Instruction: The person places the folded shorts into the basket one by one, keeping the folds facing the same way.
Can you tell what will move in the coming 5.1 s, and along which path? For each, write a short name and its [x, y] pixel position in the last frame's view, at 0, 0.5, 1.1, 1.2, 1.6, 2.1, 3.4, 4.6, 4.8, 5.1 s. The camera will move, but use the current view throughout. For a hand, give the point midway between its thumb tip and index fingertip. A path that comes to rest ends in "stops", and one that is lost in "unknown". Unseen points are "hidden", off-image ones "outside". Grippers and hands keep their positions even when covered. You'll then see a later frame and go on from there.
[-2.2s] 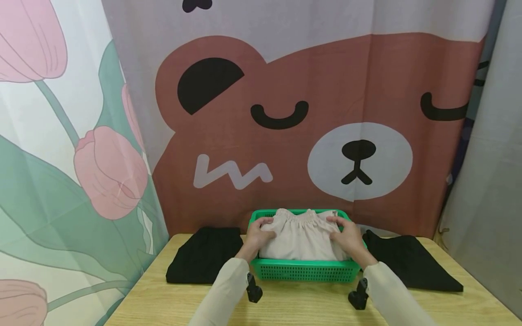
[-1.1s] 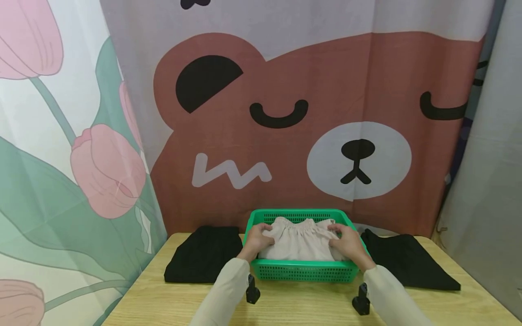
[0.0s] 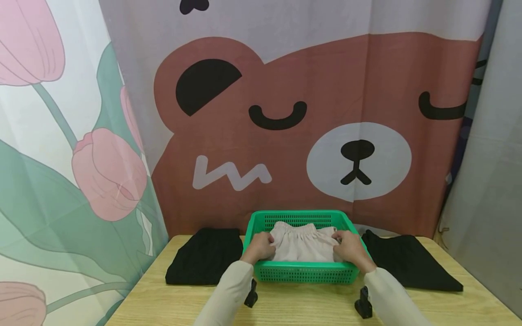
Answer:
left hand: [275, 247] [275, 247] [274, 240] [274, 237] [269, 231] [263, 227] [230, 238] [232, 271] stops
right hand: [337, 243] [337, 243] [330, 234] [329, 232] [326, 226] [310, 217] [253, 231] [245, 251] stops

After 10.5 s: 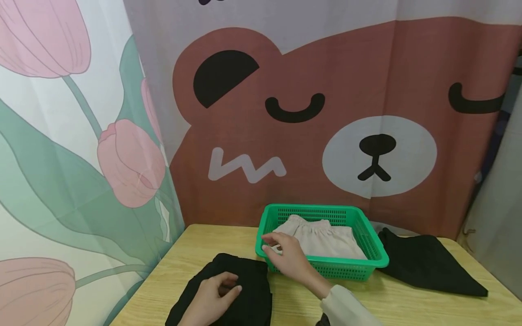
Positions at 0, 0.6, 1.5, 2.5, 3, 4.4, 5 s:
left hand: [243, 284] [215, 269] [199, 279] [202, 285] [205, 283] [207, 288] [209, 290]
right hand: [263, 243] [275, 257] [277, 292] [267, 299] [259, 297] [254, 296] [249, 294]

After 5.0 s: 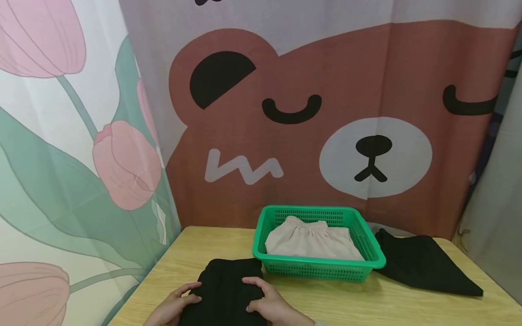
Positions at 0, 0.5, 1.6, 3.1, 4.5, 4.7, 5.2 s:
folded black shorts: [224, 295] [222, 292] [229, 274] [302, 243] [318, 228] stops
left hand: [206, 292] [201, 291] [205, 265] [274, 228] [290, 214] stops
right hand: [247, 296] [240, 292] [252, 265] [329, 230] [346, 215] stops

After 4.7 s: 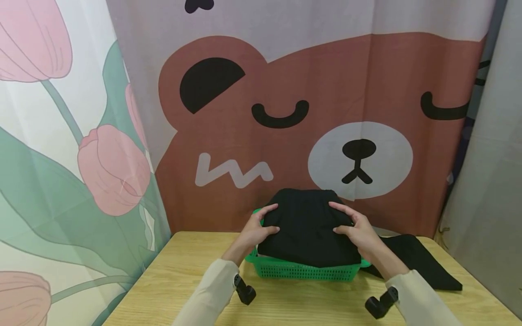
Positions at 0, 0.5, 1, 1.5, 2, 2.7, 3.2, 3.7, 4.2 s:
left hand: [281, 216] [283, 215] [284, 217] [284, 223] [284, 227] [283, 233] [281, 238] stops
right hand: [334, 215] [333, 214] [332, 216] [331, 223] [330, 228] [329, 237] [327, 242] stops

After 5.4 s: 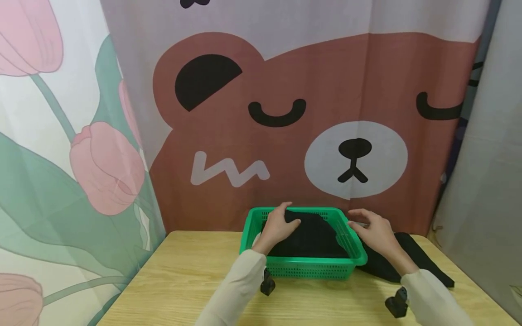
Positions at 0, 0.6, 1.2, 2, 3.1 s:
left hand: [299, 211] [329, 207] [358, 228] [371, 247] [371, 251]
right hand: [351, 217] [381, 216] [398, 238] [383, 258] [381, 273]

